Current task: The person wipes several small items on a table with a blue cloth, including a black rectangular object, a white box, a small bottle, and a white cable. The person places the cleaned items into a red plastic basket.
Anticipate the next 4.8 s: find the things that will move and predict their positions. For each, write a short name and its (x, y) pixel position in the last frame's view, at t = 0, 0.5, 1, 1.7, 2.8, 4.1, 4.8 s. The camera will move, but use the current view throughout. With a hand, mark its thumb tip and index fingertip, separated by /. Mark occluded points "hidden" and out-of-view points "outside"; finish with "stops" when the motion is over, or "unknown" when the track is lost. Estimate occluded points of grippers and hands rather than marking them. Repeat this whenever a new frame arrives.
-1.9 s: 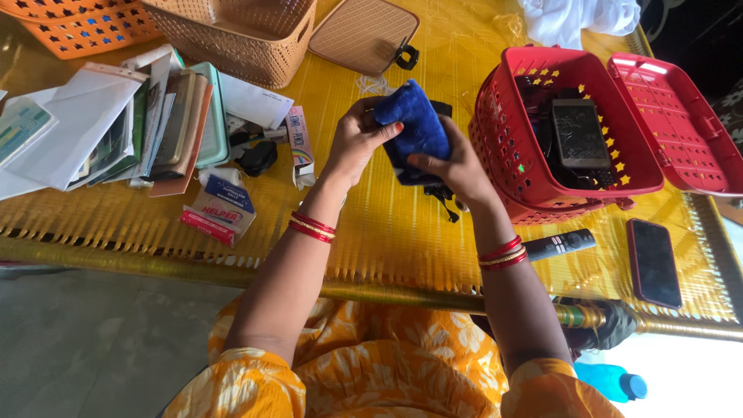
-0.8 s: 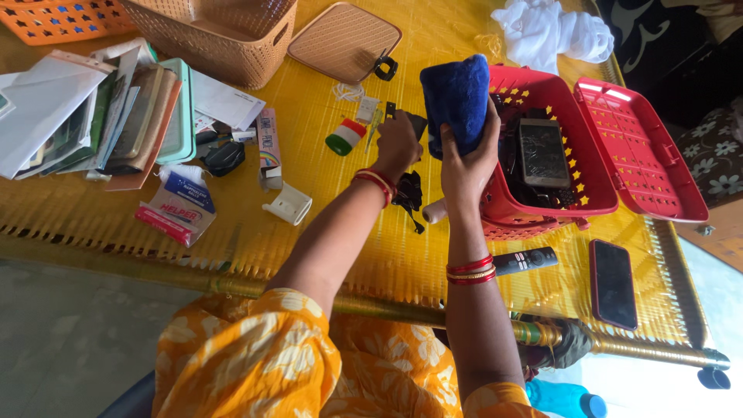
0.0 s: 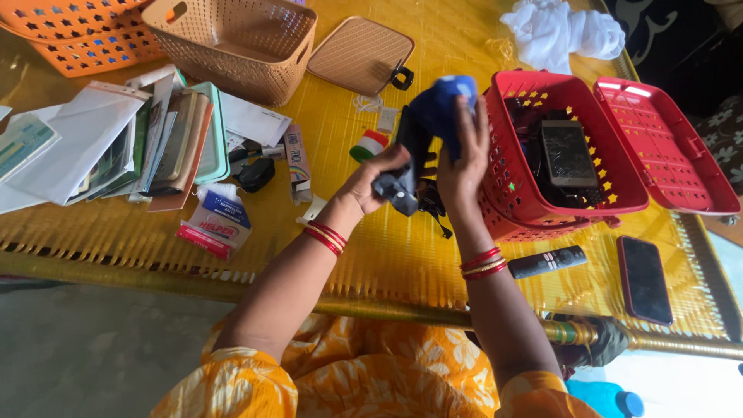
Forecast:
blue cloth: (446, 108) (391, 138) (460, 114) (415, 122) (421, 134) (423, 144) (429, 130)
black snap-button pouch: (405, 163) (378, 183) (391, 158) (392, 180) (390, 127) (379, 154) (396, 178)
left hand: (404, 145)/(412, 146) (377, 165)/(388, 129) (378, 130)/(412, 135) (369, 126)/(423, 154) (370, 127)/(408, 131) (358, 114)/(404, 130) (393, 139)/(417, 159)
right hand: (449, 146)/(463, 98) (413, 184)/(386, 163) (467, 154)/(464, 112) (431, 161)/(411, 131) (412, 158)/(422, 153) (420, 173)/(416, 146) (428, 159)/(433, 121)

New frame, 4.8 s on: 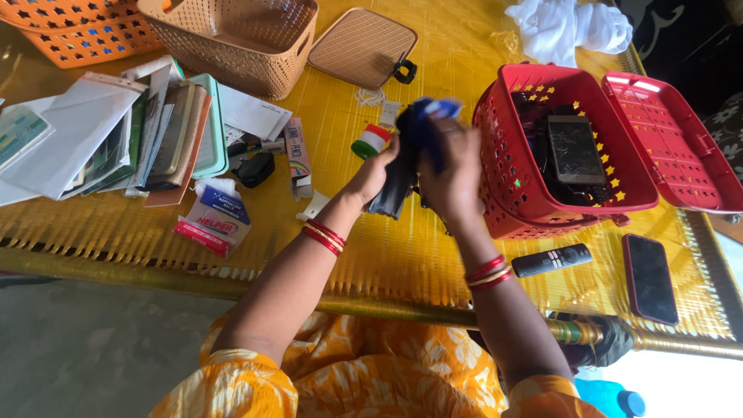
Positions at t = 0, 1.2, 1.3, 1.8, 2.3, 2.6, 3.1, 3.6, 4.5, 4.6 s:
blue cloth: (431, 125) (425, 127) (403, 144) (433, 124) (428, 116) (365, 144) (416, 160) (392, 187) (366, 161) (363, 168)
black snap-button pouch: (397, 174) (400, 165) (375, 144) (402, 195) (393, 163) (351, 110) (396, 101) (358, 115) (352, 112) (345, 108)
left hand: (393, 134)/(418, 155) (387, 136)/(415, 138) (356, 119)/(400, 123) (404, 141)/(434, 150) (391, 130)/(415, 140) (327, 106)/(375, 104) (364, 116)/(369, 83) (356, 104)/(378, 85) (338, 98)/(370, 104) (359, 115)/(365, 98)
right hand: (429, 154)/(435, 116) (422, 161)/(420, 128) (404, 178)/(397, 150) (423, 160)/(421, 128) (425, 158)/(419, 122) (378, 191)/(355, 168) (413, 150)/(430, 133) (396, 159)/(411, 156) (387, 193)/(364, 175) (390, 199)/(367, 185)

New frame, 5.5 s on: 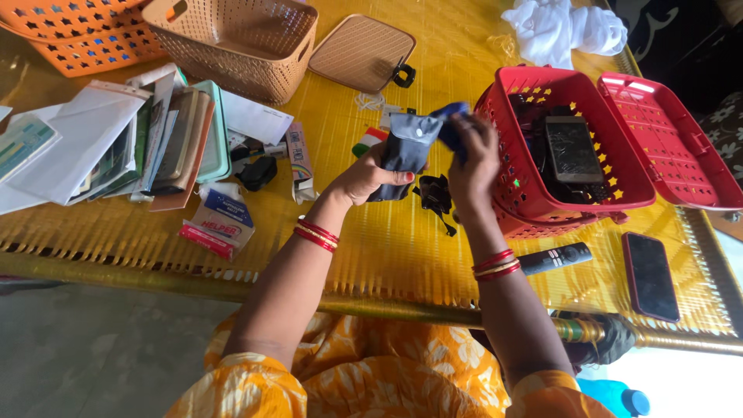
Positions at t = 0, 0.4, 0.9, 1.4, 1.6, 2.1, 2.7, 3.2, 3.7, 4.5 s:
blue cloth: (453, 125) (434, 125) (405, 128) (364, 197) (371, 190) (393, 202) stops
black snap-button pouch: (403, 153) (396, 160) (385, 161) (329, 117) (327, 115) (393, 126) (559, 98) (539, 141) (543, 149) hidden
left hand: (413, 179)/(422, 155) (409, 184)/(416, 157) (364, 118)/(400, 122) (315, 95)/(337, 90) (310, 95)/(337, 83) (383, 118)/(414, 114) (389, 124)/(416, 115) (383, 122)/(410, 119) (383, 119)/(408, 118) (303, 89)/(335, 77)
right hand: (464, 151)/(456, 112) (448, 157)/(437, 119) (407, 171)/(393, 131) (383, 210)/(357, 201) (381, 209)/(364, 193) (393, 159)/(417, 123) (551, 117)/(577, 82) (533, 158)/(552, 130) (538, 165)/(555, 145) (525, 127)/(522, 116)

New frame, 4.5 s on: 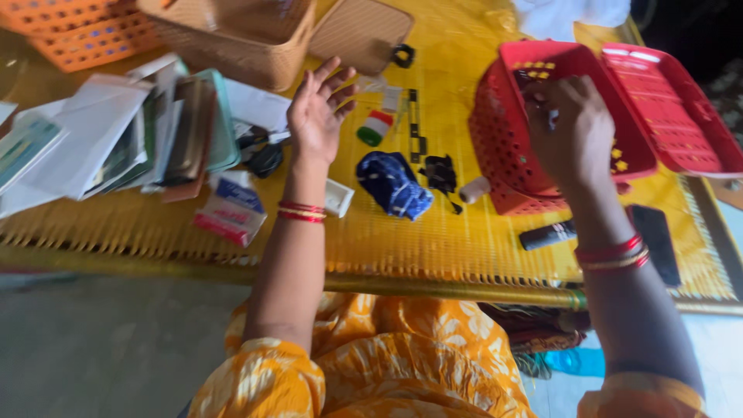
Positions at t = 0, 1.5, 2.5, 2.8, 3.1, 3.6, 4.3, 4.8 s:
blue cloth: (394, 186) (377, 180) (398, 195) (398, 195) (398, 195) (398, 195) (389, 187) (446, 117)
pink rainbow pencil box: hidden (327, 125) (393, 126) (390, 135) (392, 135) (402, 132) (325, 101) (377, 128)
left hand: (304, 74)/(336, 60) (330, 135)/(314, 119) (398, 128)/(382, 88) (395, 128)/(383, 94) (399, 128)/(394, 106) (414, 157)/(406, 89) (310, 80)/(309, 44) (367, 110)/(369, 69)
right hand: (534, 104)/(531, 93) (377, 200)/(382, 160) (394, 140)/(408, 99) (390, 141)/(396, 113) (392, 137)/(418, 108) (409, 123)/(434, 105) (367, 216)/(359, 176) (449, 127)/(455, 88)

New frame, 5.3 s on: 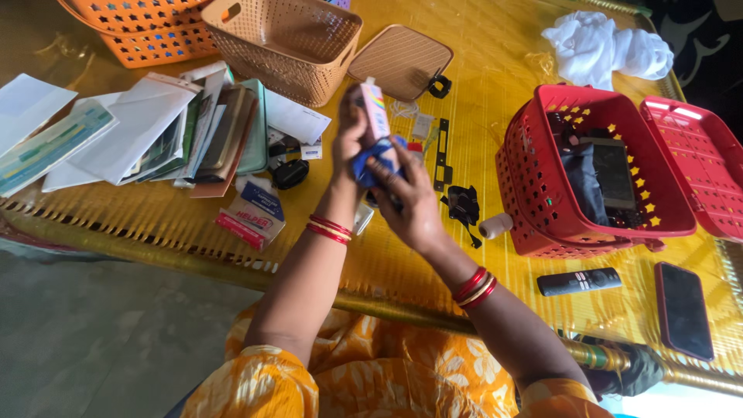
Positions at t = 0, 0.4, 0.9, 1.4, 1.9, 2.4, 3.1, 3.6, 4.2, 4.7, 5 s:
blue cloth: (378, 164) (397, 171) (421, 159) (473, 140) (392, 180) (417, 171) (423, 142) (470, 131) (409, 151) (405, 148) (412, 150)
pink rainbow pencil box: (375, 120) (391, 127) (383, 126) (439, 170) (386, 114) (431, 93) (437, 109) (445, 142) (427, 107) (412, 100) (421, 106)
left hand: (355, 109)/(354, 85) (384, 115)/(387, 95) (365, 112)/(384, 85) (438, 155)/(441, 120) (365, 114)/(370, 88) (405, 121)/(418, 114) (410, 130)/(423, 121) (422, 143)/(440, 134) (392, 119)/(408, 115) (378, 127)/(402, 130) (391, 127)/(414, 132)
right hand: (378, 192)/(371, 163) (404, 183)/(388, 164) (427, 161)/(447, 144) (471, 146)/(482, 131) (377, 184)/(408, 148) (413, 169)/(429, 151) (422, 156)/(432, 125) (468, 144)/(480, 117) (424, 184)/(412, 147) (407, 179)/(398, 148) (416, 173)/(406, 143)

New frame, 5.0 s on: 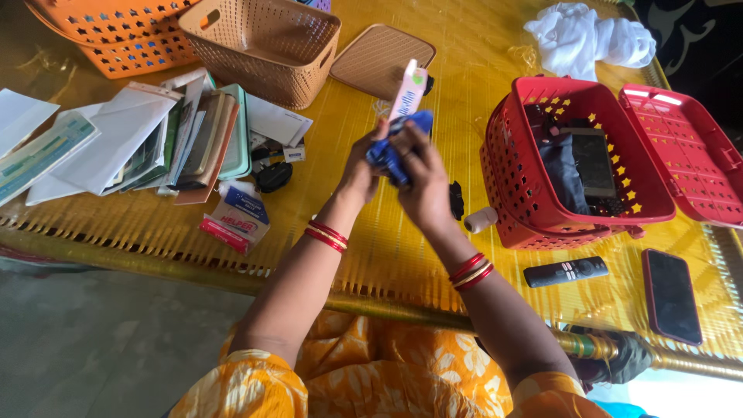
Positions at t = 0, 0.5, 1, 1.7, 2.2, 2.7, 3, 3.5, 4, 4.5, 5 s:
blue cloth: (398, 146) (451, 131) (414, 208) (430, 198) stops
pink rainbow pencil box: (406, 102) (416, 133) (362, 102) (434, 140) (463, 121) (458, 120) (477, 114) (626, 131) (557, 161) (551, 165) (549, 156)
left hand: (377, 124)/(401, 128) (399, 130)/(417, 136) (338, 101)/(359, 99) (396, 129)/(406, 129) (404, 136)/(416, 129) (415, 141)/(418, 124) (425, 149)/(428, 128) (409, 133)/(411, 116) (408, 132)/(410, 119) (408, 132)/(409, 119) (376, 121)/(379, 107)
right hand: (403, 169)/(392, 139) (450, 136)/(468, 108) (396, 210)/(385, 185) (457, 129)/(477, 99) (494, 122)/(555, 100) (446, 134)/(509, 88) (463, 131)/(524, 80) (616, 149)/(658, 72) (553, 179)/(542, 119) (548, 170)/(528, 128) (555, 158)/(548, 107)

